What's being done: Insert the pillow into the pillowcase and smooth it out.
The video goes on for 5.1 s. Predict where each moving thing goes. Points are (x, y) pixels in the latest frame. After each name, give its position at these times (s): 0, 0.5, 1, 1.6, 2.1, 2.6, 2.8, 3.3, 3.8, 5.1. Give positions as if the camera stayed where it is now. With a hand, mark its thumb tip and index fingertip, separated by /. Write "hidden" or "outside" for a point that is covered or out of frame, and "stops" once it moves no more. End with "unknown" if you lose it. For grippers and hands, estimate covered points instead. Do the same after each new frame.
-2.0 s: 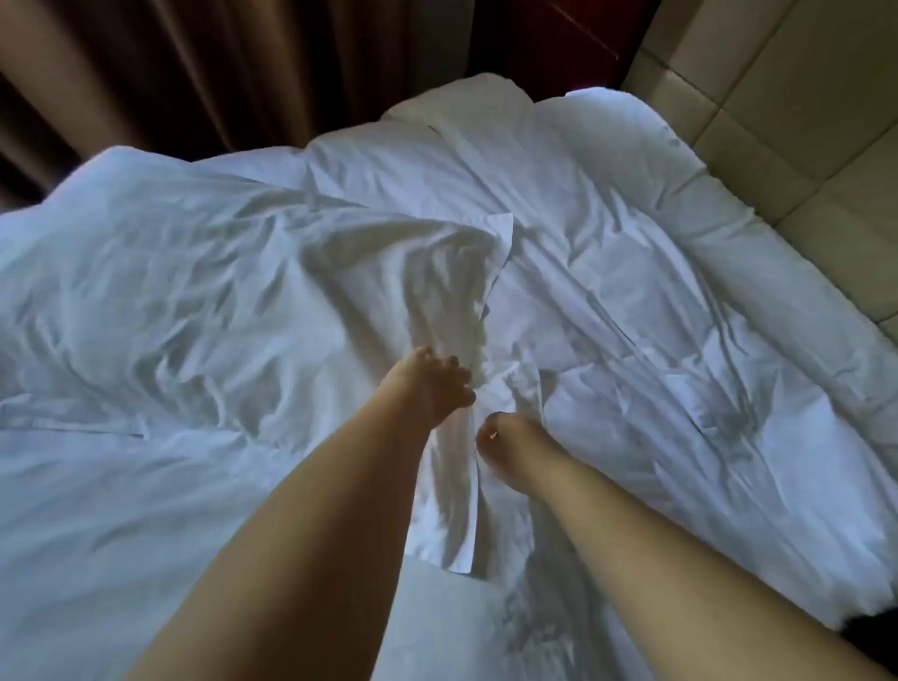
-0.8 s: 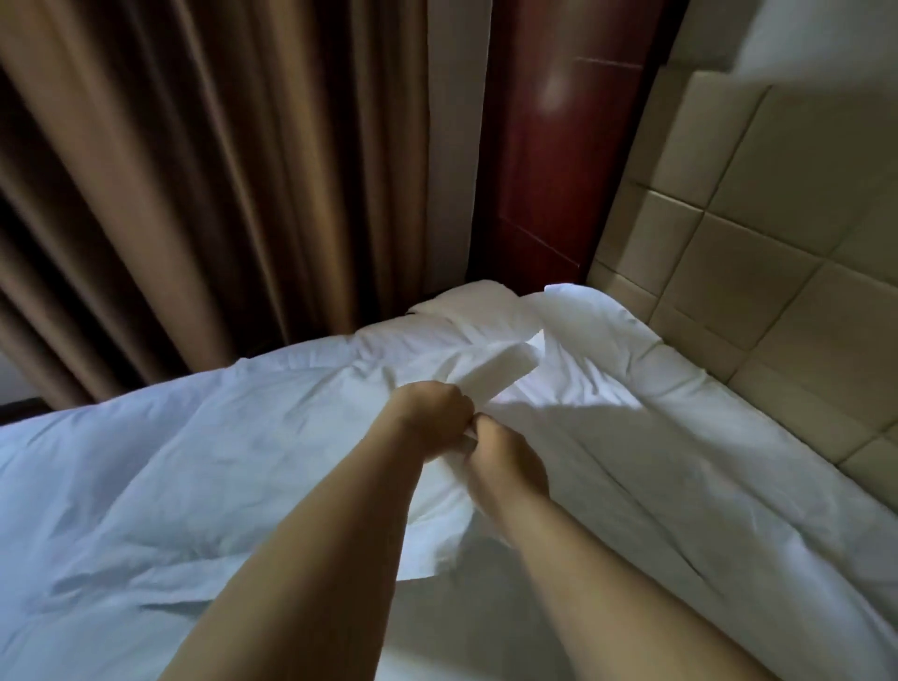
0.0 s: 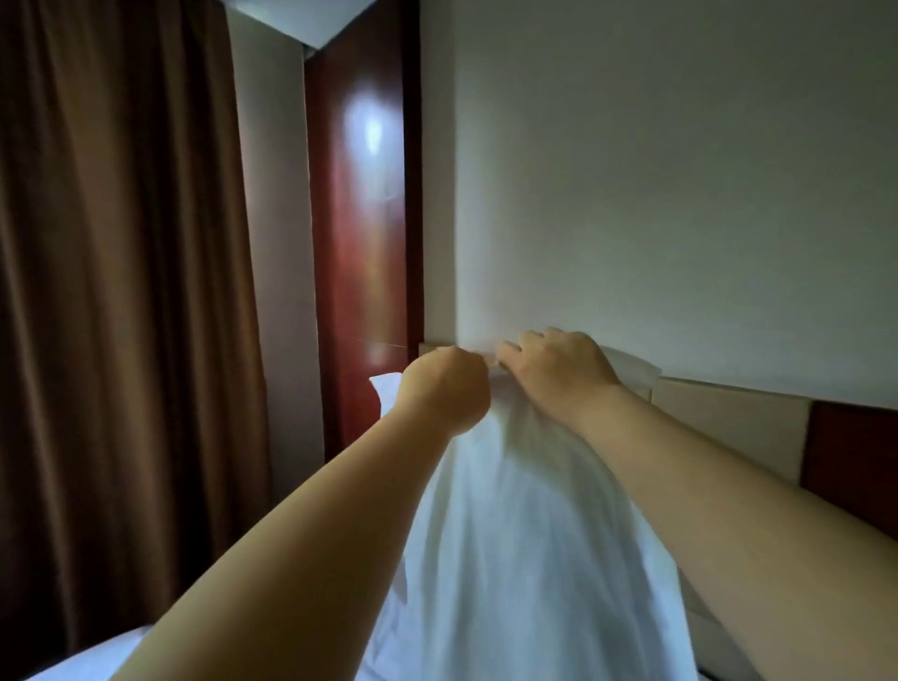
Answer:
white pillow with flanged pillowcase: (526, 576) outside outside outside (670, 662) (644, 515) (634, 478) (567, 428) (475, 428) (484, 460)
left hand: (463, 373)/(463, 380) (657, 671)/(622, 618) (624, 620)/(617, 620) (604, 632)/(613, 607) (607, 557)/(607, 560) (588, 404)/(592, 408) (583, 376)/(587, 379) (517, 340)/(520, 345) (446, 351)/(445, 349) (461, 405)/(463, 396)
right hand: (535, 389)/(528, 377) (708, 583)/(684, 572) (647, 631)/(636, 607) (646, 625)/(640, 614) (658, 559)/(663, 560) (638, 405)/(642, 410) (633, 376)/(639, 382) (555, 341)/(559, 340) (469, 359)/(471, 361) (482, 409)/(492, 400)

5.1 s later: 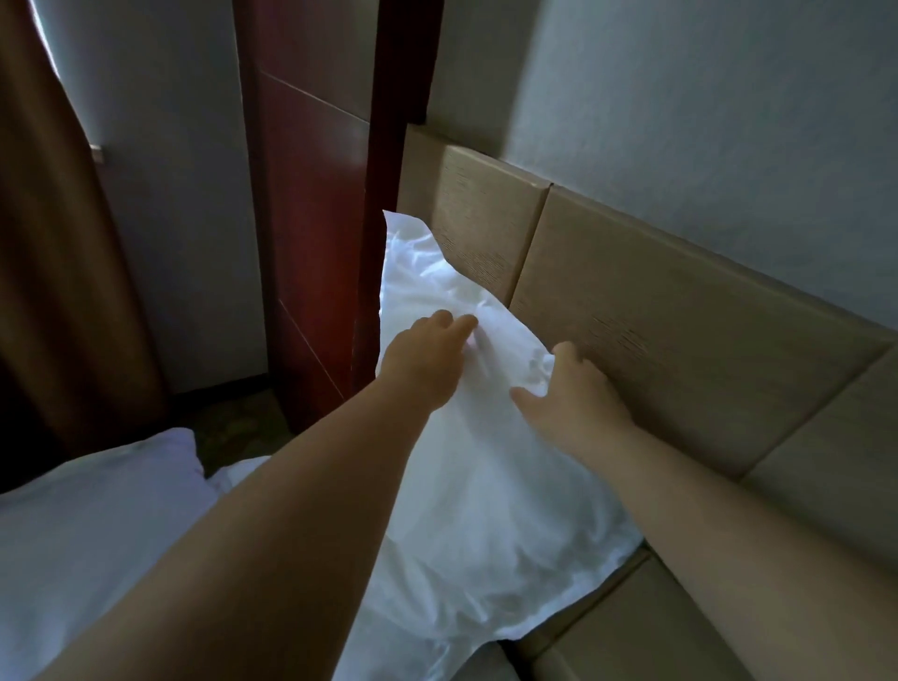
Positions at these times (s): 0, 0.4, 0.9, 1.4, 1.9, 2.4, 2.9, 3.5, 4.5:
white pillow with flanged pillowcase: (477, 484) (450, 515) stops
left hand: (456, 346)/(471, 316) (432, 353)/(447, 324) (447, 510)/(488, 456) unknown
right hand: (513, 387)/(552, 359) (529, 373)/(531, 330) (612, 534)/(552, 476) unknown

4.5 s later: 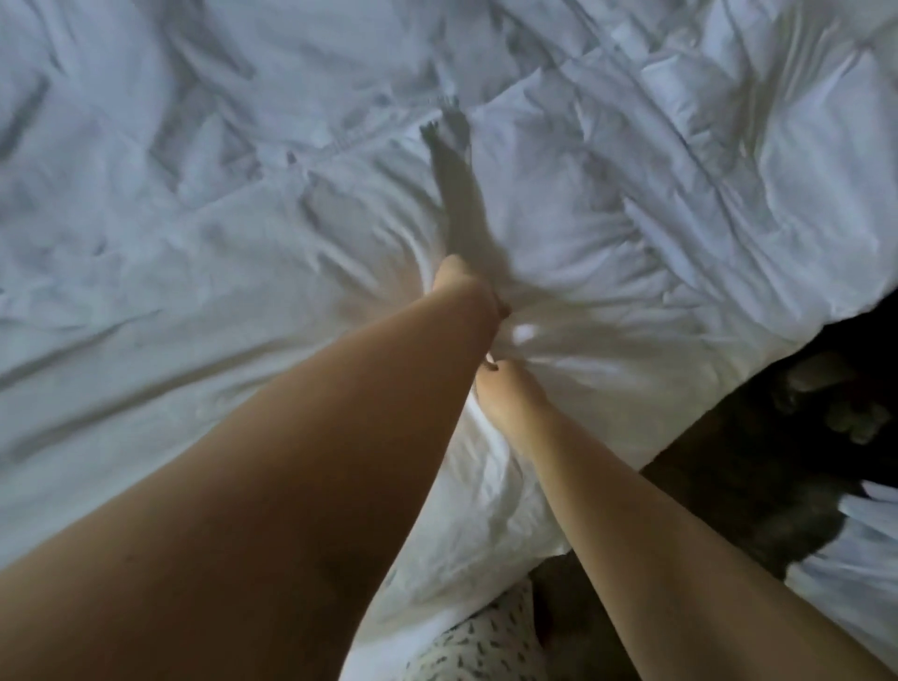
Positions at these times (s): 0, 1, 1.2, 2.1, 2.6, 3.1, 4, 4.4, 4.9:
white pillow in pillowcase: (182, 365) (304, 313) (357, 112) outside outside hidden outside outside outside

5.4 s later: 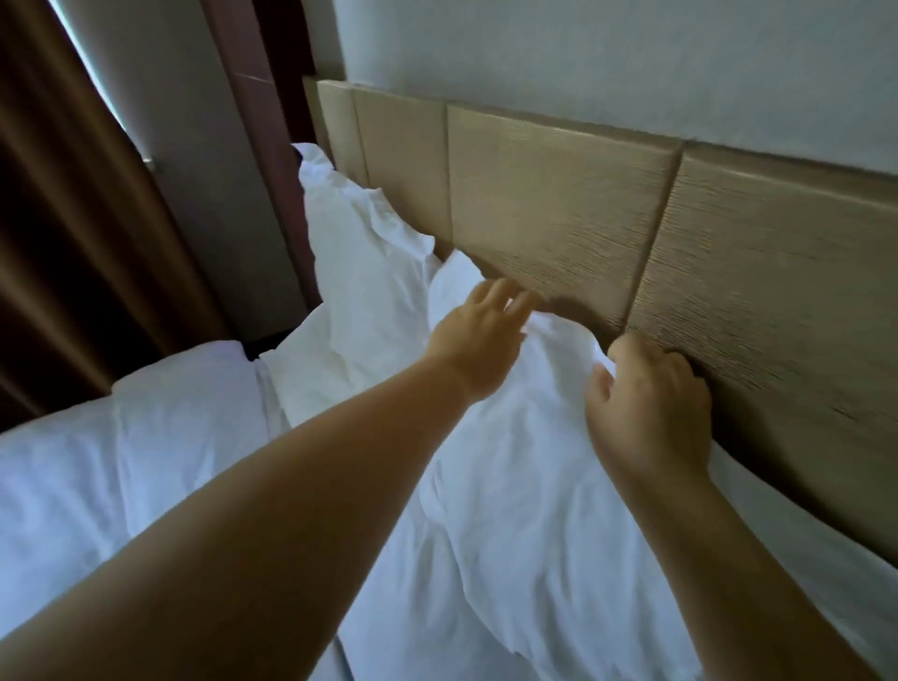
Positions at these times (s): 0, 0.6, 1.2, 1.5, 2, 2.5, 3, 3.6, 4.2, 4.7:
white pillow with flanged pillowcase: (358, 302) (358, 302) (358, 302) (358, 302) (385, 382) (423, 363) stops
white pillow in pillowcase: (540, 534) (563, 498) (563, 498) (563, 498) (563, 498) (447, 600) (473, 603) (439, 598) (489, 533) (535, 462)
left hand: (516, 328)/(529, 292) (366, 374)/(390, 336) (268, 454)/(281, 437) (295, 472)/(301, 462) (322, 481)/(328, 478) (300, 487)/(307, 480) (330, 525)/(332, 506) (316, 524)/(328, 505) (339, 516)/(345, 516) (386, 446)/(399, 448)
right hand: (610, 373)/(615, 376) (475, 375)/(479, 357) (336, 444)/(333, 440) (326, 465)/(326, 459) (332, 476)/(338, 477) (315, 485)/(318, 491) (346, 522)/(349, 524) (328, 502)/(326, 506) (369, 510)/(372, 513) (405, 454)/(400, 448)

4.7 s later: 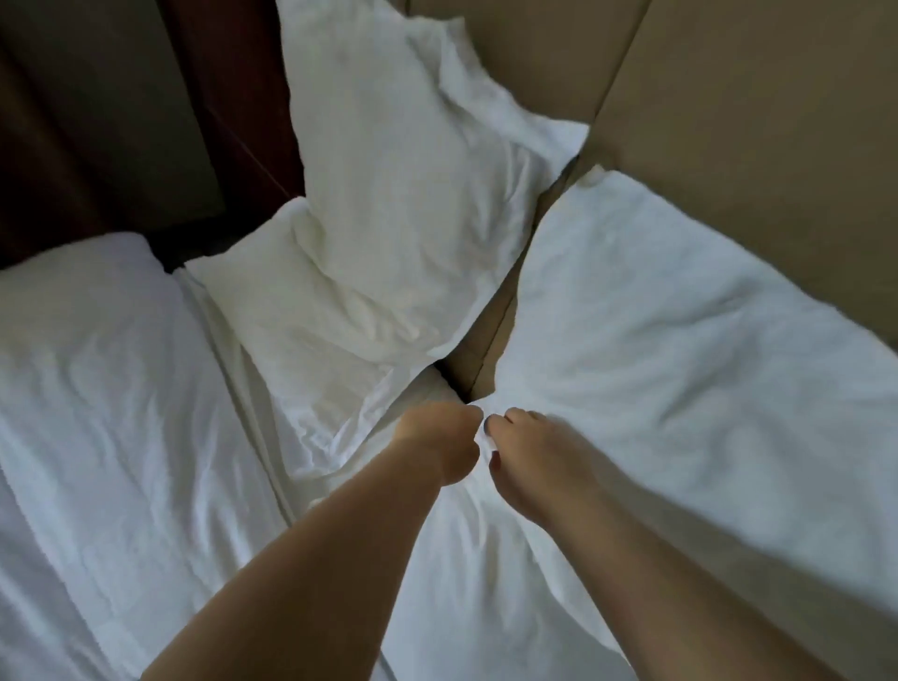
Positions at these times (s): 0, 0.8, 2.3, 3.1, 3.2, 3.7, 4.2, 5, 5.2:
white pillow with flanged pillowcase: (386, 239) (386, 239) (397, 234) (399, 211) (414, 189) (373, 259) stops
white pillow in pillowcase: (659, 449) (684, 494) (548, 386) stops
left hand: (463, 426)/(472, 425) (764, 278)/(743, 276) (398, 99)/(421, 98) (400, 2)/outside outside (484, 90)/(480, 65) (741, 581)/(711, 511) unknown
right hand: (505, 444)/(489, 432) (844, 383)/(869, 320) (497, 102)/(503, 88) (497, 23)/(495, 3) outside (550, 111)/(554, 94) outside unknown

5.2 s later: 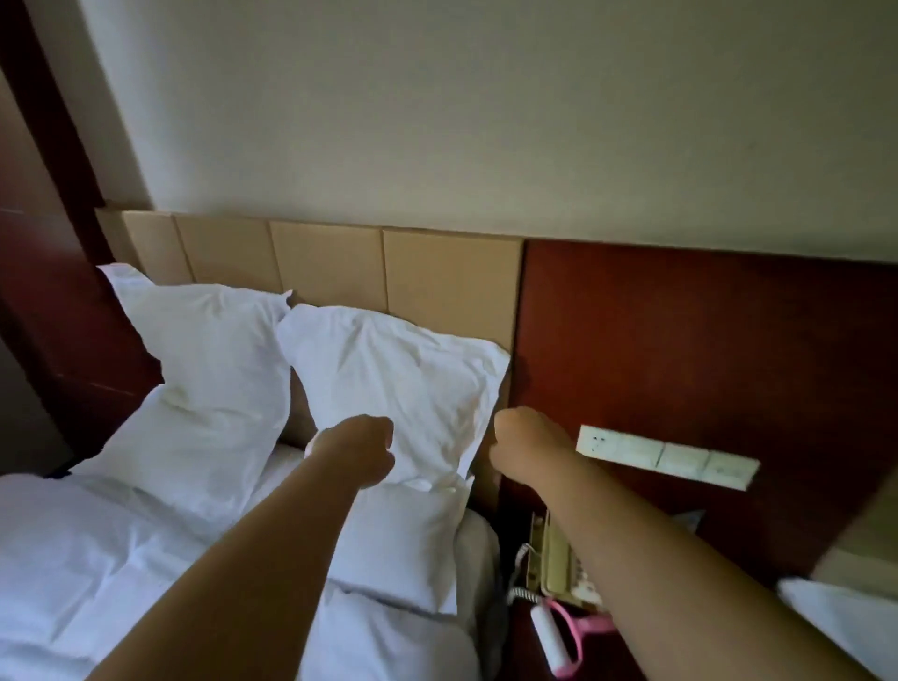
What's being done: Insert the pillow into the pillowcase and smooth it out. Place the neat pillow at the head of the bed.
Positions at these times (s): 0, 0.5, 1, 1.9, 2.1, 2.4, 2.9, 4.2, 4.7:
left hand: (380, 448)/(385, 443) outside outside unknown
right hand: (498, 446)/(502, 447) outside unknown

